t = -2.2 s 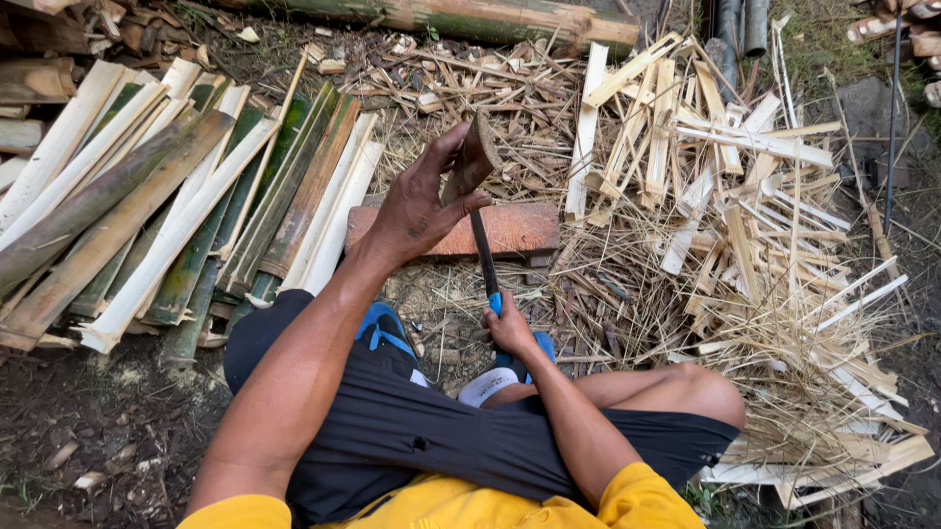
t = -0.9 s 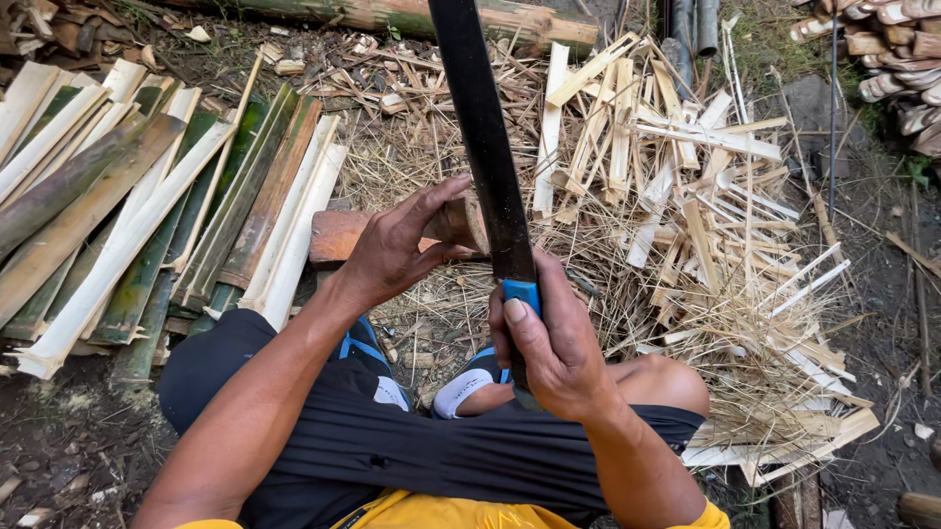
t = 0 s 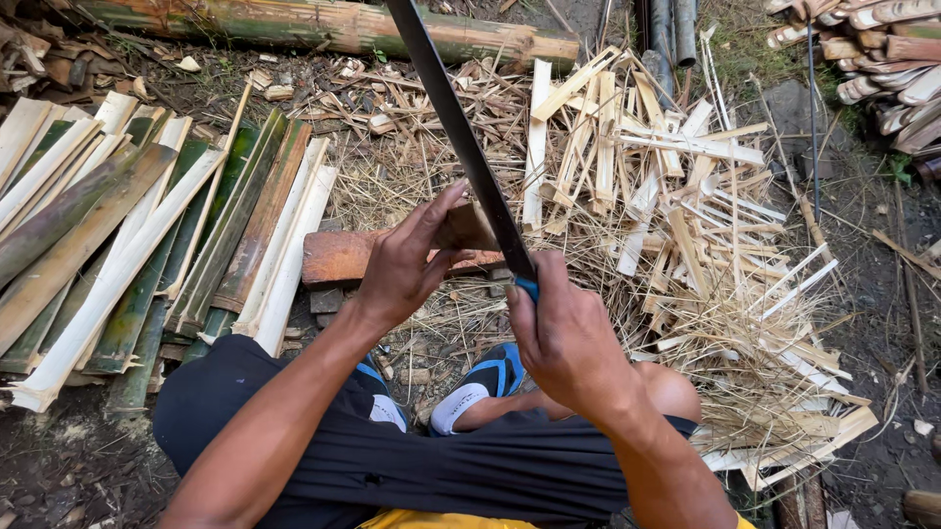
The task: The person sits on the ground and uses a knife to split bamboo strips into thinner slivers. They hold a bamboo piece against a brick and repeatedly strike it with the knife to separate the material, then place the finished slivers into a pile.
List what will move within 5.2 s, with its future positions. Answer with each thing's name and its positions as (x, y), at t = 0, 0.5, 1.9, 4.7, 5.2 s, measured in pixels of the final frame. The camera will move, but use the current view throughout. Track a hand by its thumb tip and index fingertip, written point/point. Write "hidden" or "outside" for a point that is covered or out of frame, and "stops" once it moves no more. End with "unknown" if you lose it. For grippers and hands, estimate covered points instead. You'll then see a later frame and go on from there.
machete with blue handle: (470, 154) (463, 153) (450, 97) (452, 246) (447, 263)
brownish bamboo slat: (465, 228) (463, 222) (471, 147) hidden hidden
thin pale bamboo sliver: hidden hidden hidden (592, 194) (564, 172)
right hand: (514, 296)/(529, 267) (515, 278)/(527, 262) (538, 226)/(561, 207) (458, 269)/(466, 273) (447, 280)/(459, 270)

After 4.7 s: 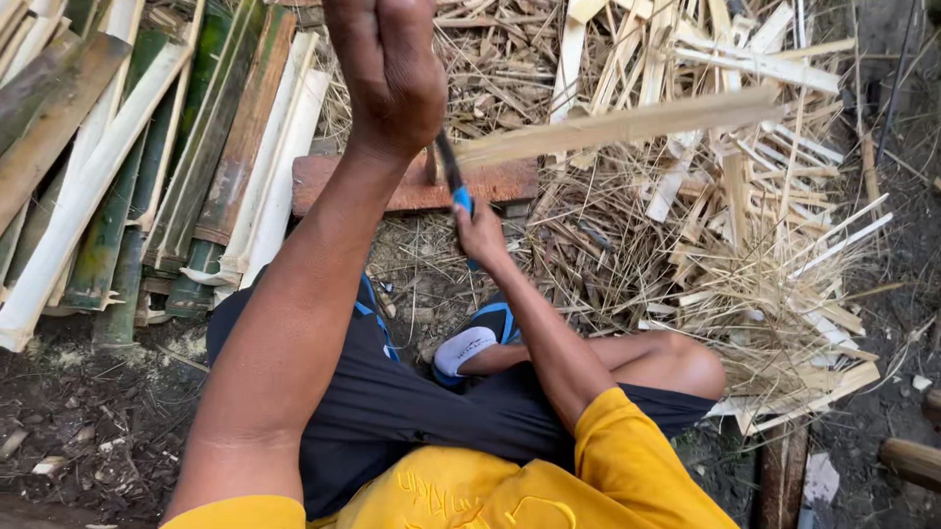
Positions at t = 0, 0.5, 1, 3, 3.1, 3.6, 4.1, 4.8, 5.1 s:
machete with blue handle: (451, 173) (445, 193) (448, 194) (463, 194) (463, 194) (449, 162) (434, 143) (430, 158) (403, 133)
brownish bamboo slat: hidden hidden hidden (448, 84) (406, 77) (350, 89) (372, 121) (370, 118) (358, 105)
thin pale bamboo sliver: (617, 126) (601, 104) (562, 50) (795, 318) stops
right hand: (457, 202)/(465, 206) (445, 214)/(459, 203) (448, 221)/(462, 218) (493, 241)/(498, 243) (457, 265)/(470, 261) (464, 254)/(479, 238) (453, 253)/(458, 237) (458, 235)/(457, 256) (441, 231)/(439, 252)

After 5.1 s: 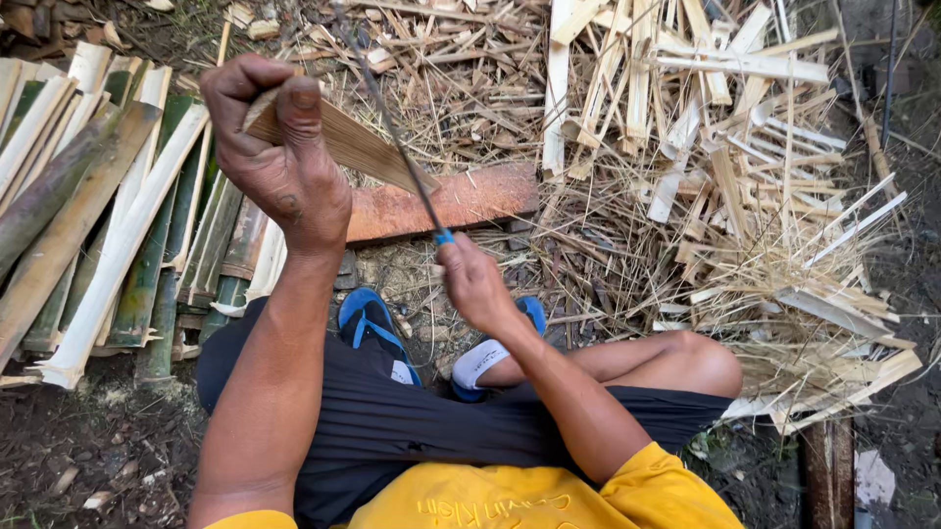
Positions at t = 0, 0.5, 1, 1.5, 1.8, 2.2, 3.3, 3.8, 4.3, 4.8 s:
machete with blue handle: (409, 162) (408, 197) (412, 167) (385, 166) (420, 181) (411, 160) (439, 190) (526, 188) (455, 186) (455, 181)
brownish bamboo slat: (353, 144) (331, 144) (352, 136) (354, 141) (345, 130) (351, 139) (327, 118) (389, 78) (366, 90) (345, 121)
left hand: (309, 88)/(293, 96) (255, 85)/(247, 83) (309, 104)/(285, 31) (333, 111)/(301, 64) (306, 74)/(280, 52) (316, 62)/(284, 46) (289, 62)/(236, 25) (322, 67)/(316, 45) (396, 122)/(387, 112) (320, 78)/(318, 47)
right hand: (451, 250)/(452, 271) (435, 253)/(439, 264) (452, 241)/(453, 263) (436, 258)/(437, 276) (462, 248)/(465, 270) (444, 236)/(446, 257) (465, 244)/(463, 270) (524, 229)/(507, 249) (482, 251)/(478, 268) (481, 248)/(480, 274)

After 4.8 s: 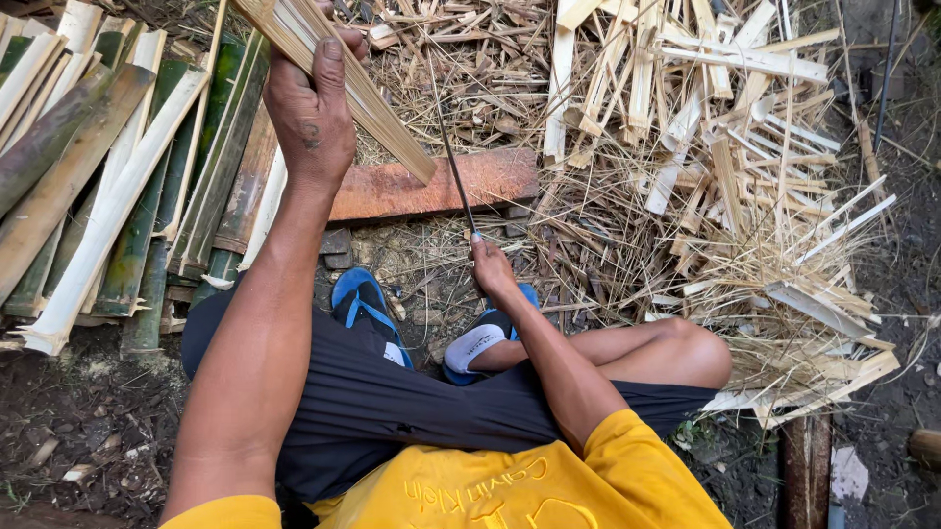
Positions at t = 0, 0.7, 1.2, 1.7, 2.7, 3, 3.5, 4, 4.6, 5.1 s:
machete with blue handle: (454, 169) (440, 175) (442, 178) (436, 169) (381, 126) (432, 172) (425, 192) (387, 153) (395, 149) (408, 168)
brownish bamboo slat: (353, 91) (329, 125) (330, 121) (351, 94) (329, 99) (308, 92) (226, 190) (165, 527) hidden hidden
left hand: (331, 44)/(330, 14) (230, 37)/(268, 27) (234, 46)/(281, 62) (320, 42)/outside (285, 0)/outside outside outside/(179, 37) (270, 362)/(238, 350) (200, 433)/(137, 412) (288, 216)/(283, 205)
right hand: (477, 237)/(475, 263) (458, 232)/(459, 254) (459, 232)/(463, 254) (464, 233)/(466, 260) (426, 224)/(424, 243) (453, 226)/(457, 250) (454, 237)/(458, 256) (440, 227)/(436, 246) (441, 238)/(437, 248) (449, 251)/(443, 251)

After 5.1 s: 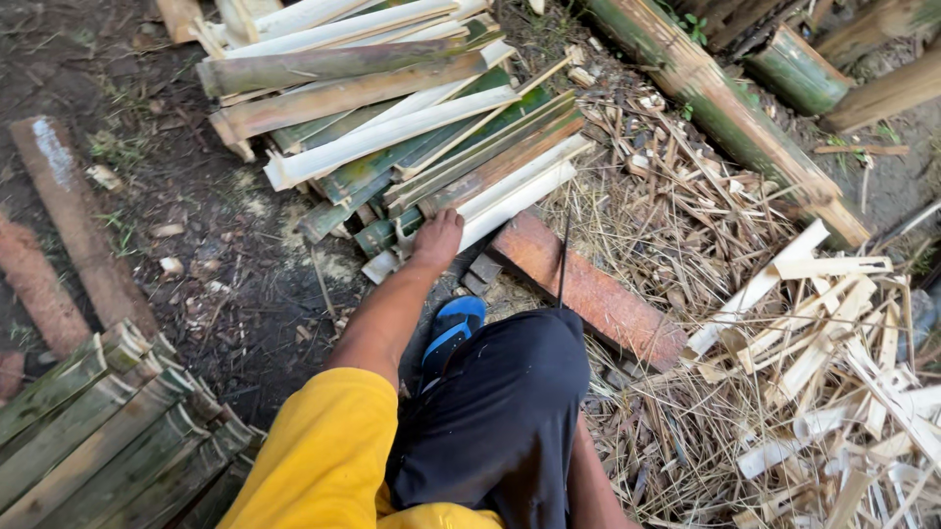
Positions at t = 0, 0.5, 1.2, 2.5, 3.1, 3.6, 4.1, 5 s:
machete with blue handle: (563, 272) (554, 290) (701, 336) (774, 367) (741, 328) (763, 308) (806, 303) (673, 279)
green bamboo slat: (482, 153) (549, 138) (735, 274) (776, 421) (801, 432) (787, 394) (893, 418) (780, 318)
left hand: (455, 233)/(457, 223) (498, 200)/(485, 176) (687, 270)/(706, 202) (650, 381)/(715, 334) (663, 375)/(716, 332) (651, 360)/(688, 296) unknown
right hand: (542, 354)/(533, 349) (550, 348)/(538, 357) (651, 409)/(655, 393) (709, 463)/(736, 415) (708, 456)/(741, 443) (736, 443)/(763, 442) (787, 443)/(818, 437) (673, 372)/(692, 369)

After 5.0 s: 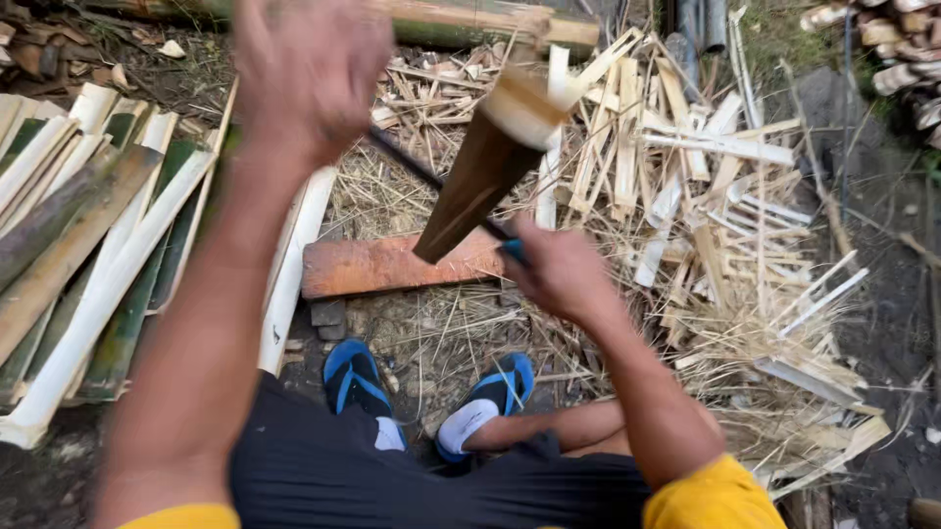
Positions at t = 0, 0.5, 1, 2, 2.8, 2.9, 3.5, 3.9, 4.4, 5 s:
machete with blue handle: (434, 182) (443, 218) (434, 251) (434, 250) (413, 219) (406, 213) (433, 256) (436, 241) stops
green bamboo slat: (478, 169) (475, 159) (408, 159) (401, 237) (311, 163) (341, 170) (342, 167) (343, 165) (344, 162) (367, 126)
flat pale bamboo sliver: hidden (528, 78) (449, 137) (456, 140) (527, 178) (456, 148) (509, 150) (450, 131) (422, 116) (435, 66)
left hand: (376, 98)/(367, 110) (399, 117)/(388, 101) (376, 105)/(388, 88) (390, 81)/(353, 39) (252, 90)/(201, 49) (275, 98)/(212, 58) (386, 97)/(349, 64) (373, 96)/(335, 57) (308, 110)/(299, 71) (315, 110)/(322, 82)
right hand: (501, 252)/(512, 237) (487, 257)/(496, 245) (433, 269)/(448, 266) (437, 286)/(448, 265) (418, 279)/(425, 282) (419, 273)/(427, 270) (435, 281)/(446, 278) (435, 268)/(444, 263) (457, 249)/(459, 255) (463, 195)/(473, 180)

